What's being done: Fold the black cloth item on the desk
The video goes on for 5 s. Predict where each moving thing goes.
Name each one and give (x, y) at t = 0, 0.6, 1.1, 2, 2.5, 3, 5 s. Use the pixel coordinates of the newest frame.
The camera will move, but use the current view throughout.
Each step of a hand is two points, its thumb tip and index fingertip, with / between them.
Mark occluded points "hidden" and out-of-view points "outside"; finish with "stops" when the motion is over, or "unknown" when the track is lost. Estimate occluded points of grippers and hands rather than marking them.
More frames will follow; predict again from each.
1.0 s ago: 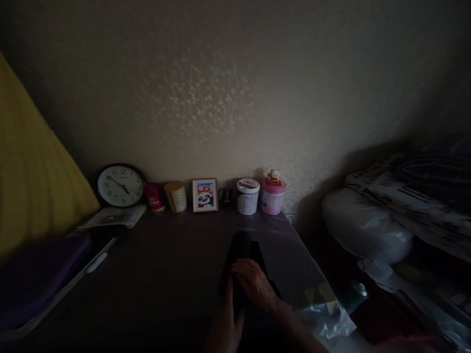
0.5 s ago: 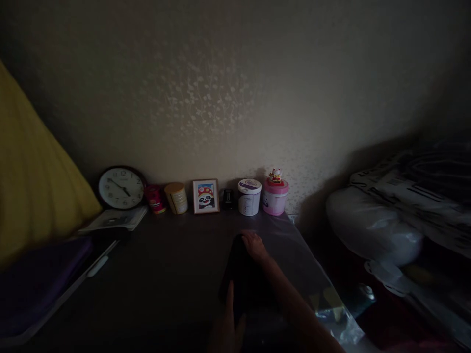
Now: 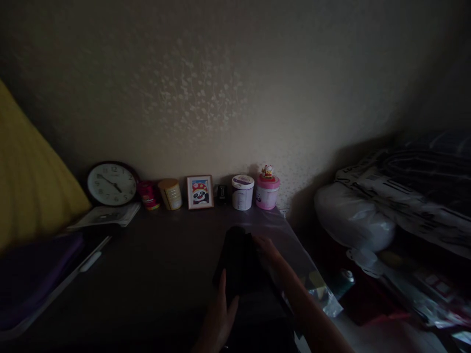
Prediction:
right hand: (255, 239)/(251, 240) (247, 240)/(242, 234) (240, 238)/(241, 232) (233, 244)/(242, 234) (236, 244)/(243, 237) (241, 236)/(245, 229) (241, 243)/(253, 232)

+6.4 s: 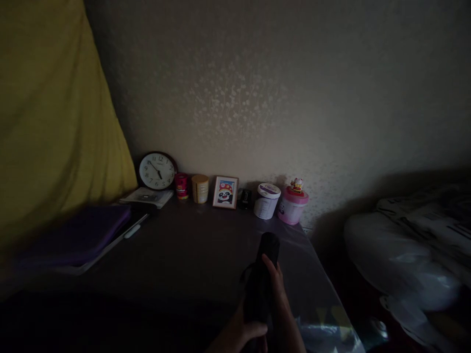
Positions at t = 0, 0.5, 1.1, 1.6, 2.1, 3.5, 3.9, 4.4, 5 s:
black folding umbrella: (261, 277) (260, 276) (259, 274) (253, 272) stops
left hand: (264, 328)/(261, 298) (258, 330)/(247, 282) (251, 320)/(242, 275) (245, 299)/(242, 268) (243, 300)/(246, 267) (241, 309)/(239, 273) (233, 316)/(241, 278) (232, 309)/(235, 274) (235, 310)/(236, 277)
right hand: (265, 256)/(264, 254) (260, 257)/(264, 254) (255, 260)/(261, 256) (254, 263)/(263, 252) (260, 269)/(257, 269) (264, 256)/(261, 255) (270, 267)/(267, 265) (243, 262)/(236, 257) (288, 273)/(285, 269)

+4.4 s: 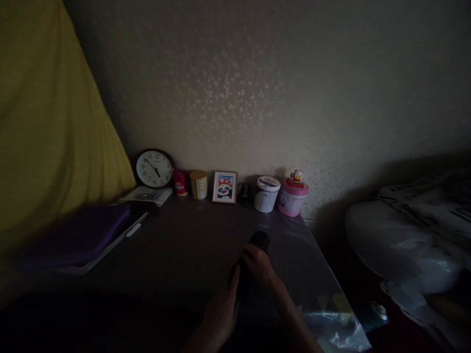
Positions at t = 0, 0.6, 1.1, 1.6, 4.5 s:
black folding umbrella: (249, 264) (251, 263) (246, 262) (244, 259) (262, 263)
left hand: (235, 301)/(237, 267) (237, 301)/(238, 269) (237, 282)/(230, 269) (218, 285)/(219, 255) (247, 289)/(244, 269)
right hand: (244, 255)/(237, 250) (289, 264)/(286, 260) (289, 267)/(285, 262) (289, 267)/(284, 262) (315, 275)/(312, 275)

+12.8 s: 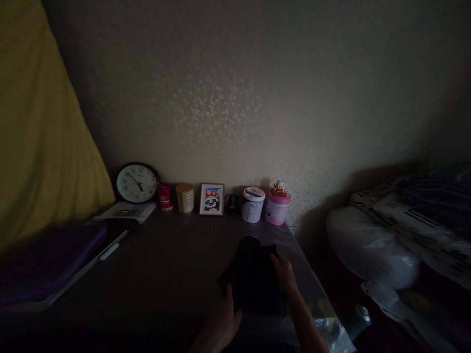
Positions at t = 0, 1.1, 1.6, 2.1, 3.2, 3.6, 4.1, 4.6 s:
right hand: (271, 255)/(269, 257) (241, 253)/(237, 248) (240, 274)/(232, 272) (248, 242)/(244, 239) (279, 267)/(275, 273) (272, 260)/(269, 265) (274, 257)/(270, 263) (249, 243)/(251, 239)

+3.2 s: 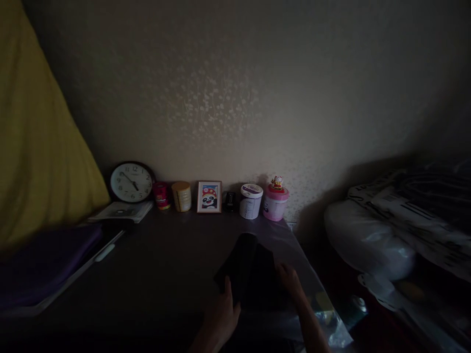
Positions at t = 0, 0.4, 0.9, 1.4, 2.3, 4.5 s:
left hand: (237, 301)/(227, 277) (235, 297)/(225, 276) (232, 297)/(223, 276) (232, 301)/(224, 276) (232, 310)/(230, 270) unknown
right hand: (278, 263)/(274, 268) (271, 256)/(268, 261) (272, 254)/(269, 259) (247, 240)/(249, 236) (232, 251)/(233, 240) unknown

